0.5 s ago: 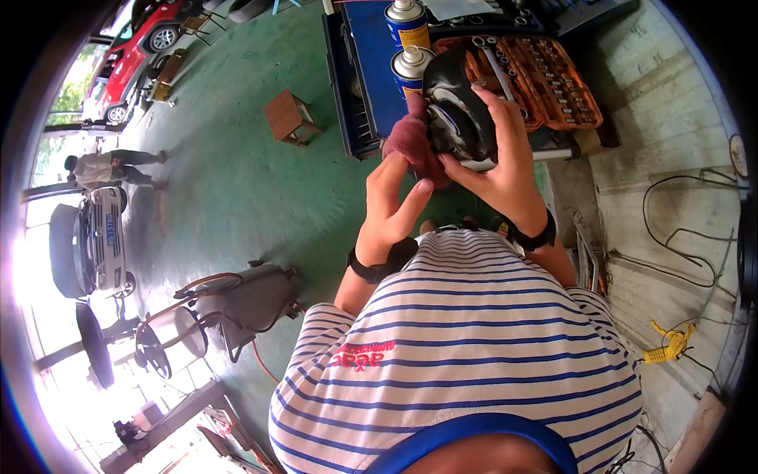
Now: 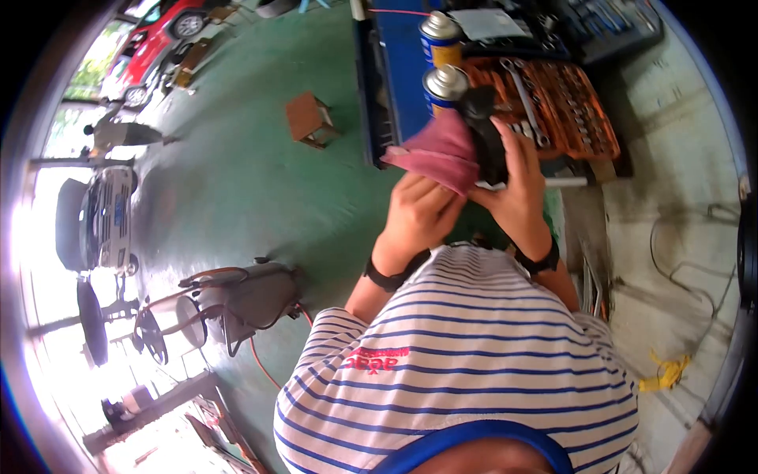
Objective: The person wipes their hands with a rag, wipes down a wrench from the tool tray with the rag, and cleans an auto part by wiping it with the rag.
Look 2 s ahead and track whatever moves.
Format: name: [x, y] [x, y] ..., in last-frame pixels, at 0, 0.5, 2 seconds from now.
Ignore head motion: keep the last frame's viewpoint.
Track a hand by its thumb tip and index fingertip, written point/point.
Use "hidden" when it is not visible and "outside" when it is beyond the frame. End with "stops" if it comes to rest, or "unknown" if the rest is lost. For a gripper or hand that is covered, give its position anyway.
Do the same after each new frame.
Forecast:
dark pink rag: [441, 152] [442, 173] [445, 160]
black auto part: [483, 135] [476, 145] [497, 147]
left hand: [458, 194]/[461, 178] [450, 170]/[453, 185] [447, 206]/[463, 199]
right hand: [461, 182]/[495, 118] [468, 174]/[489, 125] [498, 160]/[499, 130]

